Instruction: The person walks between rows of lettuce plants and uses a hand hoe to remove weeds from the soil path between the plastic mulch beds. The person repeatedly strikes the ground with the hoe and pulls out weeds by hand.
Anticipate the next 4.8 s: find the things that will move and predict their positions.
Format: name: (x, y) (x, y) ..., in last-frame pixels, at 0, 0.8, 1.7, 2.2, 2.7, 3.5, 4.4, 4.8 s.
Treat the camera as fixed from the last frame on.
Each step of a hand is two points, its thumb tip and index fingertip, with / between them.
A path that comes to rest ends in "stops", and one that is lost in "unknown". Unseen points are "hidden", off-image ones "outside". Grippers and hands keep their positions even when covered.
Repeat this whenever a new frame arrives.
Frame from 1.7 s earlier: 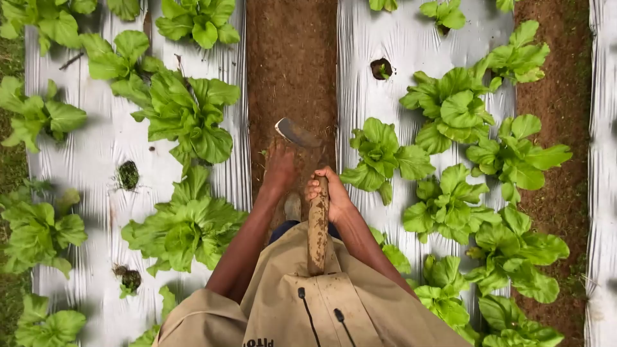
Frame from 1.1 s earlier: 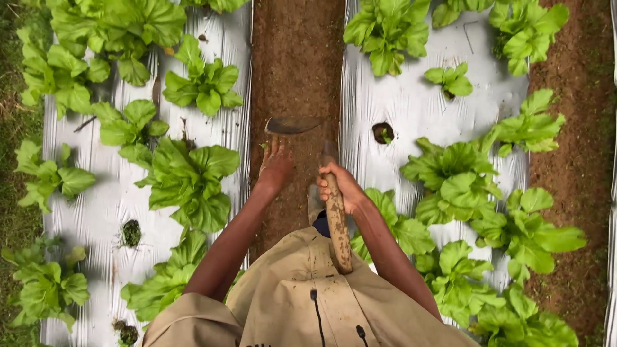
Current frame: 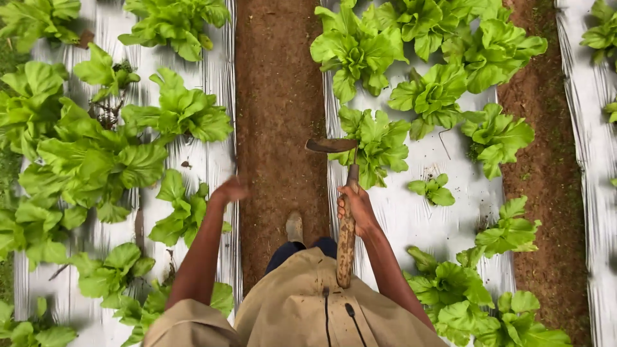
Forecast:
hand hoe with wooden handle: (350, 198) (338, 10) outside outside outside outside outside outside
left hand: (257, 184)/(244, 177) (217, 142)/(218, 149) outside outside outside outside outside outside
right hand: (338, 189)/(340, 191) outside/(337, 4) outside outside outside outside outside outside

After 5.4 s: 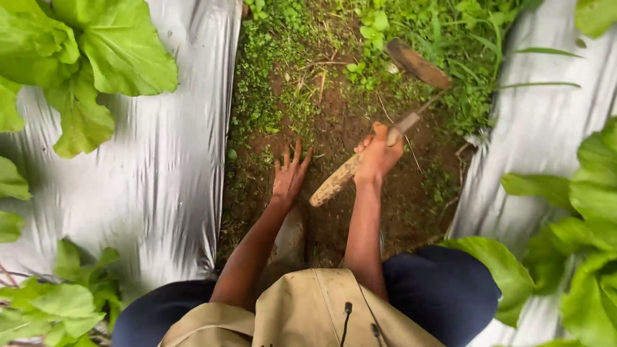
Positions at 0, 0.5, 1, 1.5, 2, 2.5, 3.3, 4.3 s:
hand hoe with wooden handle: (388, 140) (386, 144) (389, 144) (388, 144) (384, 141) (380, 140) (353, 148) (398, 166)
left hand: (297, 174)/(310, 149) (293, 139)/(297, 132) (313, 148)/(309, 132) (302, 132)/(306, 126) (301, 127)/(300, 121) (313, 131)/(318, 105) (273, 136)/(270, 127) (346, 115)/(344, 114)
right hand: (376, 124)/(377, 129) (377, 130)/(378, 133) (377, 132)/(378, 136) (376, 133)/(377, 138) (374, 126)/(375, 132) (368, 126)/(370, 133) (341, 134)/(344, 141) (391, 149)/(394, 153)

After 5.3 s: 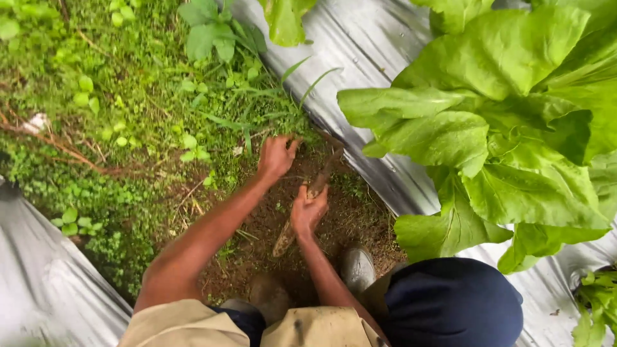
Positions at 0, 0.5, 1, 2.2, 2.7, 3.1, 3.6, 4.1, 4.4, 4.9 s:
hand hoe with wooden handle: (313, 191) (313, 194) (317, 191) (322, 194) (317, 198) (321, 198) (318, 199) (319, 197) (324, 197) (328, 202)
left hand: (297, 142)/(293, 138) (299, 144)/(294, 146) (294, 160)/(285, 153) (309, 158)/(302, 151) (300, 151)/(296, 148) (301, 151)/(296, 152) (299, 149)/(293, 153) (298, 156)/(291, 155) (297, 159)/(288, 160) (318, 165)/(306, 165)
right hand: (306, 187)/(308, 186) (305, 188)/(305, 188) (307, 187)/(310, 184) (313, 194)/(313, 196) (310, 196)/(309, 199) (314, 195)/(315, 200) (310, 196)/(311, 200) (312, 192)/(313, 194) (315, 197)/(316, 202) (320, 203)/(322, 203)

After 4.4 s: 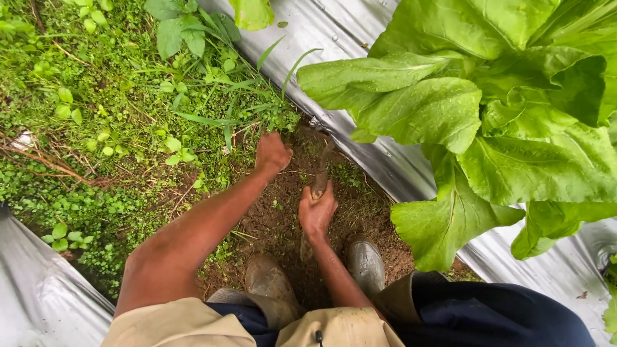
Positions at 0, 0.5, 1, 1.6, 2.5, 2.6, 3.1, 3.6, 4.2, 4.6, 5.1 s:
hand hoe with wooden handle: (318, 189) (323, 194) (328, 196) (324, 198) (313, 183) (313, 184) (313, 181) (310, 173) (306, 177) (306, 180) (312, 174)
left hand: (289, 150)/(282, 153) (312, 155)/(300, 157) (306, 149)/(304, 148) (295, 153)/(294, 150) (296, 157)/(288, 152) (295, 161)/(289, 157) (289, 144)/(295, 136) (274, 126)/(268, 113) (293, 139)/(289, 146) (288, 143)/(283, 145) (294, 135)/(275, 128)
right hand: (309, 189)/(310, 194) (315, 195)/(317, 195) (320, 196)/(321, 200) (313, 198)/(315, 202) (303, 187)/(305, 187) (305, 182)/(306, 181) (304, 180)/(307, 183) (300, 174)/(301, 175) (295, 176)/(298, 178) (296, 184)/(298, 183) (304, 175)/(305, 177)

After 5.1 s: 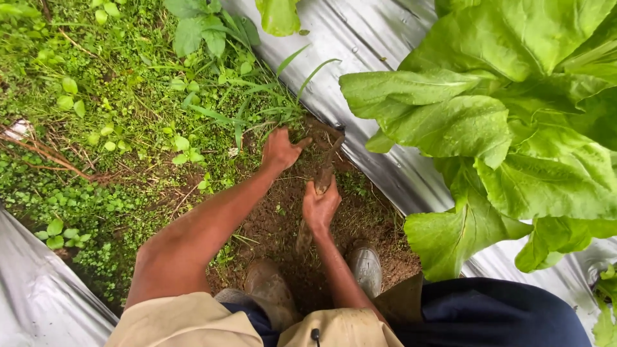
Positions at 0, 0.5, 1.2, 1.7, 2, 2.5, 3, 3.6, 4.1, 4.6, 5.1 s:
left hand: (305, 143)/(286, 135) (295, 144)/(295, 145) (309, 156)/(298, 153) (303, 158)/(302, 150) (297, 159)/(296, 147) (286, 164)/(284, 157) (282, 144)/(289, 124) (277, 170)/(270, 165) (242, 181)/(239, 182) (290, 161)/(305, 143) (285, 131)/(286, 118)
right hand: (314, 183)/(315, 185) (310, 183)/(311, 185) (314, 187)/(315, 190) (311, 188)/(312, 191) (313, 188)/(314, 192) (308, 191)/(311, 195) (306, 195)/(309, 195) (304, 178)/(309, 171) (308, 190)/(310, 186) (316, 179)/(320, 184) (301, 179)/(306, 180)

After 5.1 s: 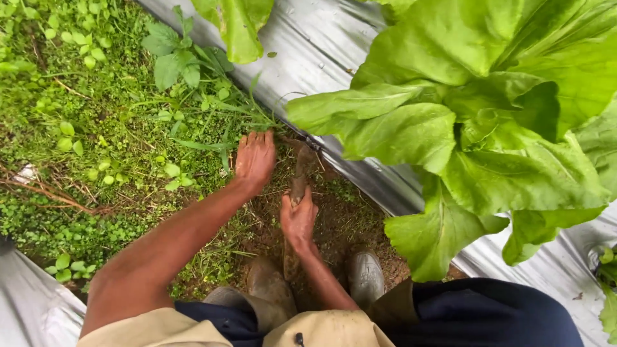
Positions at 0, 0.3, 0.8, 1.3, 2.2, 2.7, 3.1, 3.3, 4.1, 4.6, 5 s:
hand hoe with wooden handle: (298, 191) (304, 194) (297, 195) (301, 192) (298, 190) (299, 194) (295, 190) (296, 188) (290, 184) (291, 189) (284, 186)
left hand: (268, 150)/(268, 138) (271, 140)/(279, 126) (271, 158)/(274, 151) (279, 170)/(278, 166) (278, 174)/(276, 171) (273, 176)/(272, 174) (266, 171)/(267, 171) (267, 162)/(262, 154) (267, 151)/(261, 144) (272, 160)/(272, 160) (272, 165)/(270, 163)
right hand: (286, 195)/(292, 196) (294, 196)/(294, 196) (289, 198)/(289, 200) (290, 192)/(290, 198) (289, 191)/(288, 192) (289, 200)/(296, 190) (286, 197)/(294, 190) (289, 190)/(296, 184) (281, 188)/(285, 185) (279, 192)/(284, 196) (274, 189)/(279, 193)

